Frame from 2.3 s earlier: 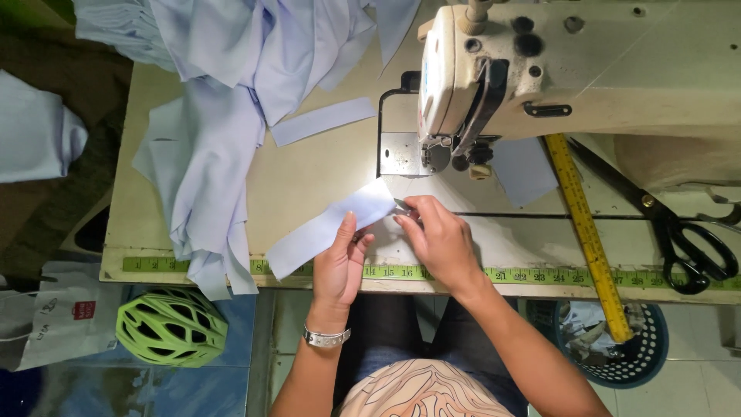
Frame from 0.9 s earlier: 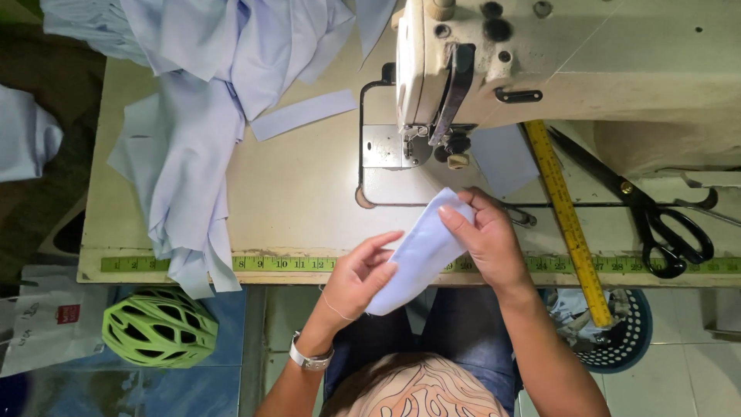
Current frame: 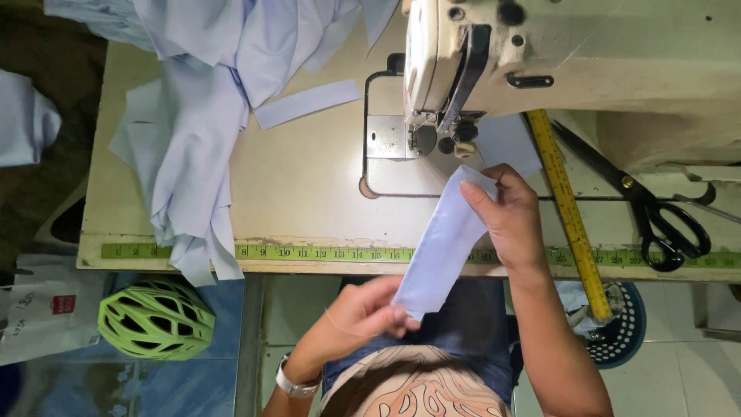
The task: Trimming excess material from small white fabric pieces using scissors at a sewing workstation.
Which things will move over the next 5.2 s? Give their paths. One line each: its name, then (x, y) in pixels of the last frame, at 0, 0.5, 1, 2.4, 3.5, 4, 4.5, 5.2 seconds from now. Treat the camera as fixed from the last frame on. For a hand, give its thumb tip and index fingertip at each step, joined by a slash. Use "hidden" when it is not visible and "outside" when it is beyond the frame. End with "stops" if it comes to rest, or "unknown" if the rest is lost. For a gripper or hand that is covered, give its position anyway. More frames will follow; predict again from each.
folded pale lavender-white fabric piece: (446, 243) (457, 264) (452, 261) (420, 232) (424, 218) (427, 206) stops
left hand: (405, 312)/(421, 283) (407, 153)/(401, 121) (409, 154)/(401, 161) (405, 211)/(411, 202) (417, 204)/(408, 166) (417, 190)/(409, 155) (417, 181)/(407, 152) (417, 205)/(414, 175)
right hand: (465, 186)/(473, 180) (464, 221)/(478, 217) (461, 222)/(472, 214) (415, 179)/(422, 169) (425, 180)/(414, 164) (432, 169)/(417, 150) (428, 159)/(413, 144) (428, 161)/(420, 148)

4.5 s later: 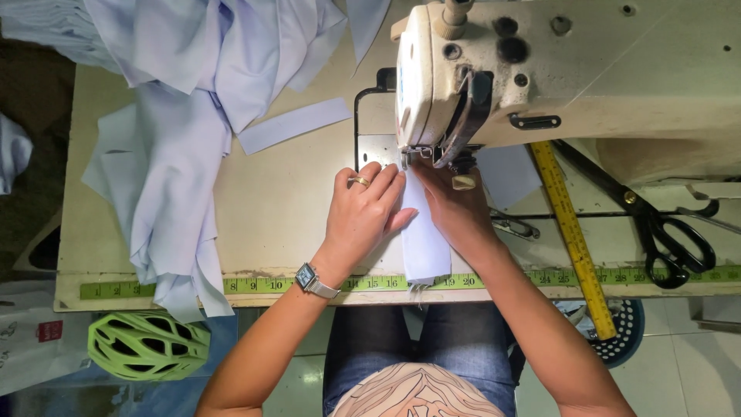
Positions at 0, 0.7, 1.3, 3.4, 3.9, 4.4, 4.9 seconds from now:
folded pale lavender-white fabric piece: (425, 226) (426, 228) (427, 225) (424, 221) (363, 198) (370, 232) (356, 238)
left hand: (415, 207)/(404, 176) (416, 232)/(412, 200) (417, 236)/(413, 202) (422, 211)/(420, 190) (423, 209)/(413, 183) (395, 263)/(399, 235) (413, 208)/(405, 207)

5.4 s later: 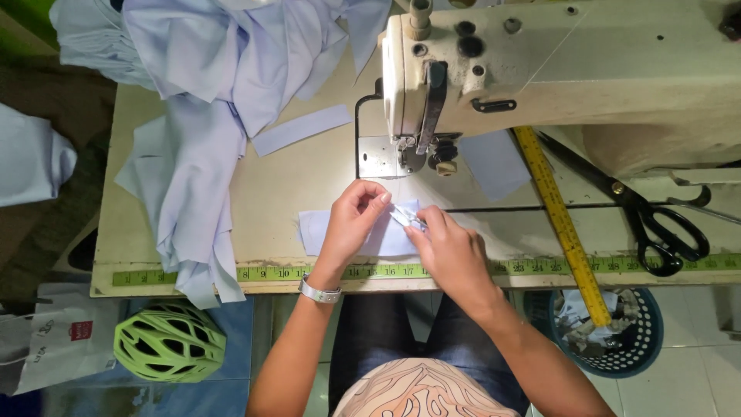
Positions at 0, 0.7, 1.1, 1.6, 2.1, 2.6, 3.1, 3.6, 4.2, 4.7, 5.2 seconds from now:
folded pale lavender-white fabric piece: (364, 231) (340, 224) (357, 248) (354, 248) (367, 246) (378, 244) (351, 236) (359, 234) (390, 250) (388, 272) (390, 234)
small black thread snips: (411, 220) (465, 224) (441, 221) (442, 212) (444, 196) (437, 235) (480, 223) (438, 235) (454, 231) (474, 210) (475, 217)
left hand: (389, 196)/(388, 198) (371, 204)/(356, 188) (390, 229)/(384, 230) (380, 230)/(382, 226) (371, 220)/(377, 209) (387, 223)/(393, 205) (385, 225)/(396, 223) (400, 230)/(405, 230) (402, 234)/(411, 222) (401, 236)/(408, 235) (360, 217)/(346, 200)
right hand: (406, 234)/(418, 221) (452, 230)/(469, 215) (439, 228)/(436, 209) (436, 224)/(430, 209) (426, 212)/(429, 196) (421, 240)/(427, 232) (460, 220)/(475, 211) (440, 239)/(440, 229) (430, 236)/(431, 232) (461, 215)/(475, 199) (443, 241)/(444, 218)

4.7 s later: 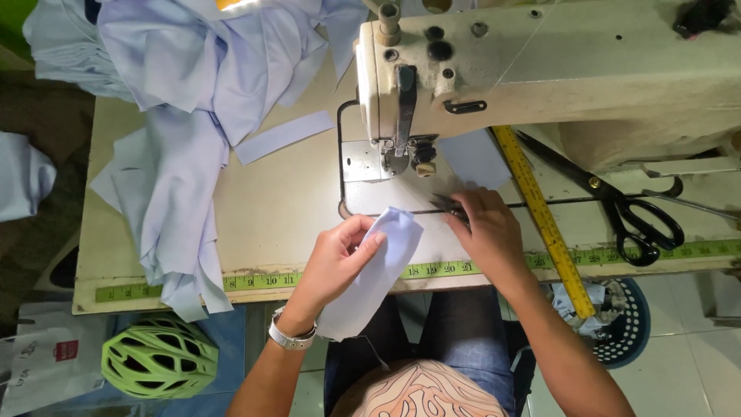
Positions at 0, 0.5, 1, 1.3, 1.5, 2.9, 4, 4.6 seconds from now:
folded pale lavender-white fabric piece: (370, 275) (372, 236) (359, 208) (360, 204) (361, 202) (357, 212) (361, 226) (357, 223)
left hand: (382, 237)/(389, 236) (342, 221)/(328, 204) (351, 240)/(360, 226) (355, 228)/(360, 218) (361, 224)/(360, 214) (352, 230)/(356, 223) (335, 246)/(339, 237) (315, 240)/(315, 239)
right hand: (442, 214)/(456, 198) (423, 241)/(423, 218) (388, 233)/(383, 220) (383, 228)/(382, 212) (380, 221)/(381, 208) (418, 175)/(415, 165) (383, 246)/(380, 235) (394, 230)/(394, 227)

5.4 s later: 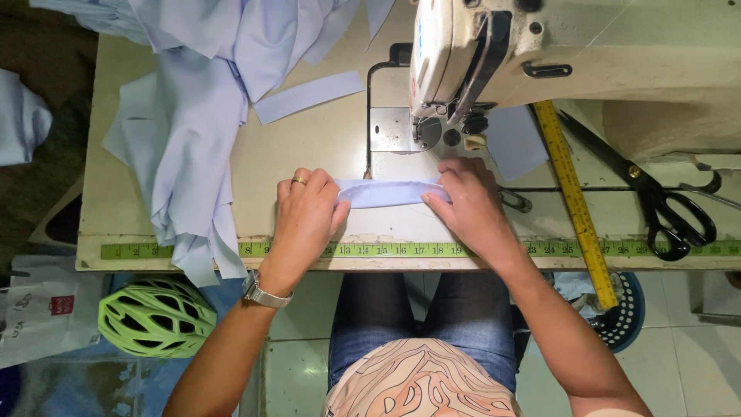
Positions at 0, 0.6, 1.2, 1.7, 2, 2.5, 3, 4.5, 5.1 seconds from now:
folded pale lavender-white fabric piece: (387, 193) (397, 199) (399, 206) (406, 202) (407, 193) (409, 184) (412, 182) (411, 161) (414, 154)
left hand: (346, 204)/(333, 203) (358, 218)/(372, 217) (410, 227)/(415, 194) (417, 222)/(418, 181) (419, 209)/(418, 159) (419, 200)/(418, 151) (423, 195)/(415, 147) (422, 176)/(407, 129) (411, 208)/(425, 182)
right hand: (423, 195)/(438, 188) (432, 213)/(420, 199) (438, 186)/(412, 177) (447, 171)/(417, 160) (450, 163)/(423, 154) (449, 158)/(418, 139) (451, 170)/(421, 148) (440, 179)/(418, 166) (440, 231)/(417, 209)

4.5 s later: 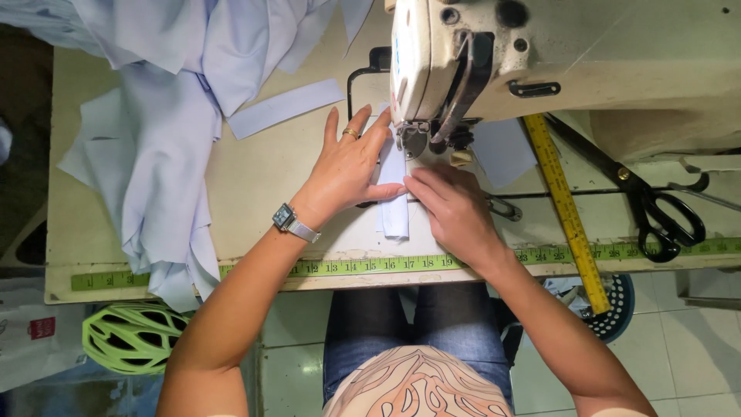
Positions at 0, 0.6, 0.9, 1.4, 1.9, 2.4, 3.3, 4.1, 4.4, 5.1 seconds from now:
folded pale lavender-white fabric piece: (393, 176) (395, 169) (396, 168) (394, 145) (389, 131) (388, 115) (383, 79) (333, 28) (314, 8) (252, 180)
small black thread snips: (494, 204) (494, 204) (494, 204) (494, 204) (494, 204) (494, 204) (494, 204) (494, 204) (483, 208) (365, 171)
left hand: (404, 191)/(387, 142) (394, 226)/(408, 198) (369, 207)/(409, 205) (375, 180)/(404, 183) (377, 180)/(391, 181) (368, 164)/(388, 165) (366, 138)/(387, 139) (360, 72)/(358, 67) (336, 53)/(322, 27) (297, 183)/(270, 161)
right hand: (423, 194)/(399, 182) (425, 248)/(400, 227) (425, 252)/(402, 229) (422, 227)/(402, 208) (421, 207)/(399, 190) (419, 191)/(397, 171) (433, 221)/(415, 201) (549, 277)/(542, 256) (481, 220)/(485, 201) (362, 183)/(363, 161)

